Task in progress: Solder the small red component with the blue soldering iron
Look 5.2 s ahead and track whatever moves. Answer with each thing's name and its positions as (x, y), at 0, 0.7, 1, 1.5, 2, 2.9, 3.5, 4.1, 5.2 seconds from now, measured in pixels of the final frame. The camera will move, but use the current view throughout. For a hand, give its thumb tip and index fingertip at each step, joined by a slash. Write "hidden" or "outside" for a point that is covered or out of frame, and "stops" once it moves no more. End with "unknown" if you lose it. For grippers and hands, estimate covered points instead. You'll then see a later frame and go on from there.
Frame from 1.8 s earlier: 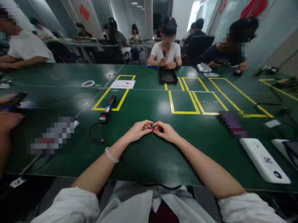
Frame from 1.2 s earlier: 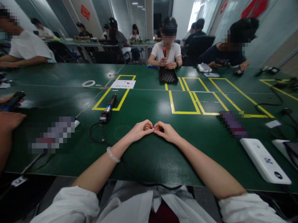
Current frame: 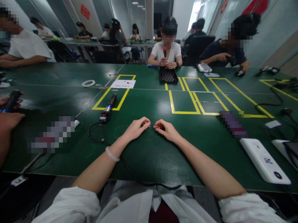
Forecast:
blue and black corded soldering iron: (109, 108) (110, 108) (113, 108) (142, 112) (154, 117) (154, 114) (117, 106) (109, 106) (107, 108)
left hand: (150, 124)/(151, 124) (113, 118)/(107, 111) (118, 119)/(112, 112) (144, 126)/(141, 114) (153, 133)/(154, 119) (152, 128)/(151, 117) (118, 117)/(113, 110) (109, 117)/(104, 114) (152, 130)/(154, 123)

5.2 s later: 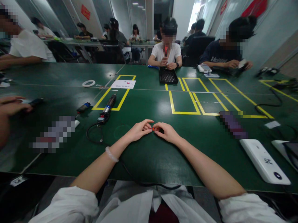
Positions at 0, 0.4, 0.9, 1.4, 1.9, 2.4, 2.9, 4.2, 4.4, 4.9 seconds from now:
blue and black corded soldering iron: (108, 108) (108, 108) (108, 108) (108, 108) (108, 108) (108, 108) (108, 108) (155, 115) stops
left hand: (152, 130)/(154, 123) (154, 131)/(156, 124) (153, 130)/(154, 129) (153, 129)/(153, 129) (152, 128)/(152, 131) (151, 127)/(154, 127) (123, 114)/(118, 106) (154, 131)/(153, 119) stops

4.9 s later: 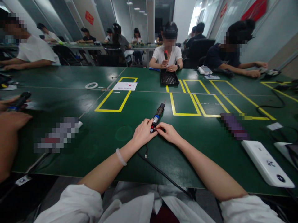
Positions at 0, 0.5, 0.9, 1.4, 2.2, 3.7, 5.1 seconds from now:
blue and black corded soldering iron: (157, 116) (152, 114) (124, 109) (103, 108) stops
small red component: (154, 129) hidden hidden hidden (125, 113) (155, 131) (155, 130)
left hand: (157, 131)/(155, 121) (149, 127)/(149, 116) (125, 118)/(120, 110) (104, 117)/(98, 112) (127, 114)/(127, 113) (155, 132)/(154, 131) (155, 133)/(155, 130)

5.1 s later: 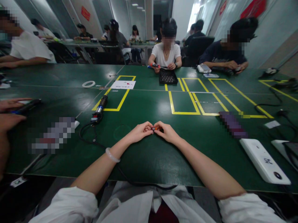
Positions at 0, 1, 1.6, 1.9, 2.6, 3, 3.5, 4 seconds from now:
blue and black corded soldering iron: (100, 109) (100, 107) (114, 108) (139, 112) (152, 115) (153, 115) (152, 115) (144, 111)
left hand: (153, 132)/(153, 129) (106, 117)/(99, 113) (122, 118)/(114, 113) (142, 125)/(139, 114) (153, 132)/(152, 118) (153, 131)/(152, 119) (153, 129)/(150, 117) (144, 123)/(140, 113)

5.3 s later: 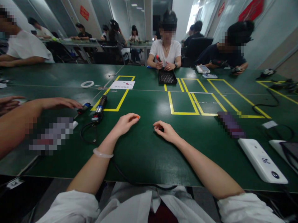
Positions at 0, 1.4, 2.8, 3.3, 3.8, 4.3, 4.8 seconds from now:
blue and black corded soldering iron: (100, 108) (100, 108) (110, 108) (146, 114) (153, 118) stops
small red component: (139, 117) (153, 128) (153, 128) (154, 127) (153, 129) (152, 130) hidden
left hand: (138, 120)/(139, 118) (153, 130)/(153, 128) (117, 117)/(109, 113) (146, 129)/(144, 117) (152, 133)/(152, 120) (153, 133)/(153, 120) (154, 131)/(152, 120)

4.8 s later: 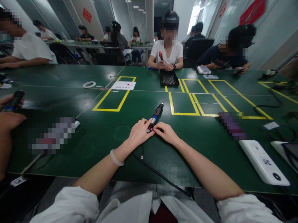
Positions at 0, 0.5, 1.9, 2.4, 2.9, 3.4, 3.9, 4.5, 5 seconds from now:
blue and black corded soldering iron: (155, 118) (136, 110) (103, 109) stops
small red component: hidden hidden (128, 115) (153, 132) (153, 131) stops
left hand: (154, 131)/(153, 120) (137, 122)/(133, 113) (125, 115)/(124, 114) (153, 133)/(156, 121) (153, 134)/(153, 130) (153, 132)/(153, 130) (153, 133)/(154, 128) (149, 125)/(150, 124) (108, 118)/(100, 115)
right hand: (154, 130)/(153, 132) (157, 128)/(156, 131) (157, 129)/(156, 131) (152, 136)/(151, 134) (154, 134)/(154, 131) (155, 133)/(154, 130) stops

